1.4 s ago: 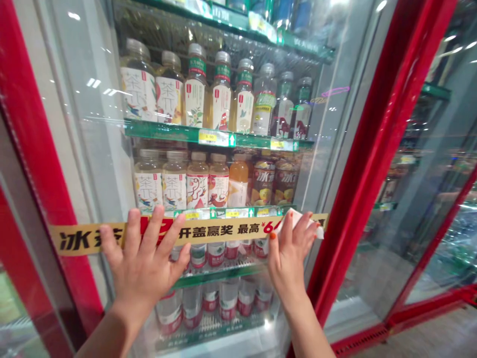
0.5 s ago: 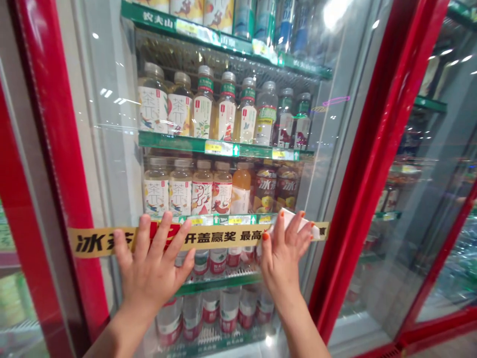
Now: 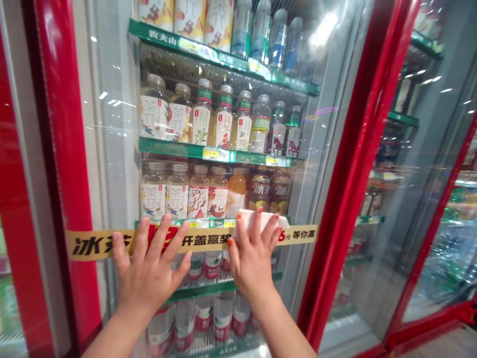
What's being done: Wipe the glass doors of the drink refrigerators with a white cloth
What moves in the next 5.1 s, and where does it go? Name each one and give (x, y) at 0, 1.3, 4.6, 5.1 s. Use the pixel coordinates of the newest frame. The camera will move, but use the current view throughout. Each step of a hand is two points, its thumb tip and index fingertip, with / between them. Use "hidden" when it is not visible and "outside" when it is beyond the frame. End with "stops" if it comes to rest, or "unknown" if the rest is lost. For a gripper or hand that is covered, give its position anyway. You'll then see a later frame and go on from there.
white cloth: (261, 223) (277, 239) (284, 288) (247, 297)
left hand: (191, 248)/(187, 225) (171, 271)/(155, 249) unknown
right hand: (234, 245)/(243, 223) (245, 257)/(256, 236) (256, 295)/(276, 275) (236, 312)/(250, 287)

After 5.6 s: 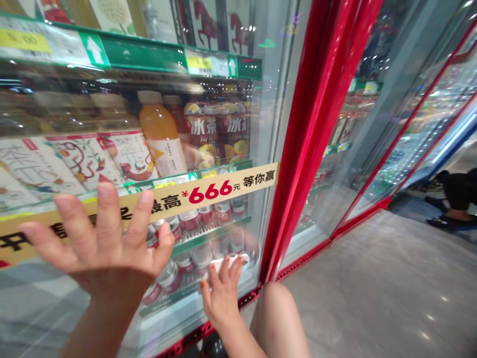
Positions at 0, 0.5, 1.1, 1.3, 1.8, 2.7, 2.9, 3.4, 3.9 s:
white cloth: (228, 264) (241, 217) (167, 191) (206, 130) (40, 168) outside outside (58, 217) (115, 246)
right hand: (206, 277)/(207, 260) (222, 225)/(235, 203) (166, 214)/(116, 189) (176, 186)/(135, 146) (83, 221)/outside (33, 254)/outside outside (88, 253)/outside (130, 264)/(44, 275)

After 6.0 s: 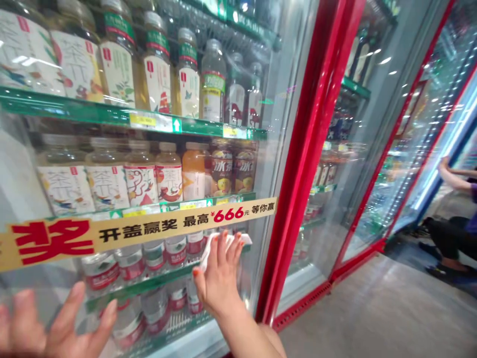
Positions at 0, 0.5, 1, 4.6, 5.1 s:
white cloth: (222, 247) (244, 235) (259, 225) (291, 244) (257, 207)
right hand: (209, 264)/(225, 239) (211, 245)/(238, 217) (231, 230)/(255, 208) (281, 255)/(308, 238) (251, 216)/(248, 191)

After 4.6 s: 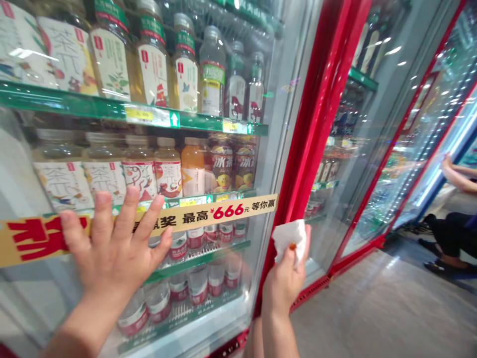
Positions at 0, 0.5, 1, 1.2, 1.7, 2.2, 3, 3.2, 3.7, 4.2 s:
white cloth: (289, 240) (256, 202) (272, 178) (238, 192) (240, 191) (245, 139) (143, 147) (102, 56) (85, 128) (73, 180)
right hand: (279, 250)/(306, 233) (249, 211)/(247, 186) (232, 189)/(255, 165) (218, 207)/(232, 181) (219, 202)/(237, 172) (215, 161)/(237, 123) (147, 183)/(98, 131) (113, 126)/(58, 22) (7, 161)/outside (87, 212)/(20, 175)

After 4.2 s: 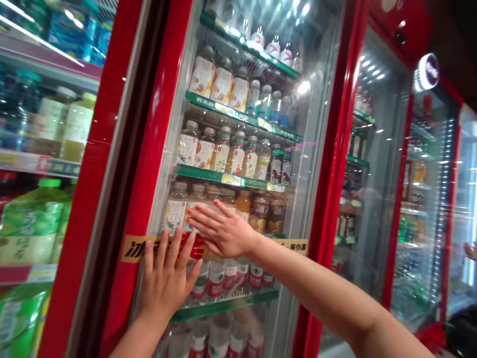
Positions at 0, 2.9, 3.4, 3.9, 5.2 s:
white cloth: (209, 213) (304, 94) (313, 106) (302, 106) hidden
right hand: (208, 232)/(193, 208) (294, 105)/(307, 81) (305, 113)/(325, 94) (296, 111)/(317, 97) (281, 91)/(301, 69)

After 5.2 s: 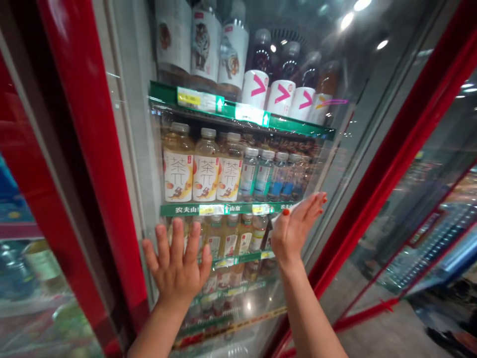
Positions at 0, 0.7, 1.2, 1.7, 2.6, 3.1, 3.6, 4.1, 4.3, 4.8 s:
white cloth: hidden (204, 217) hidden hidden (228, 249) (207, 212) (195, 162) (254, 167) (281, 217) (262, 220)
left hand: (205, 245)/(195, 228) (203, 267)/(158, 258) unknown
right hand: (277, 216)/(309, 200) (197, 245)/(171, 225) (195, 251)/(171, 230) (199, 261)/(178, 248) (291, 230)/(309, 212) (287, 230)/(308, 212) (287, 228)/(308, 212) (284, 236)/(304, 219) (286, 236)/(312, 219) (283, 236)/(315, 219)

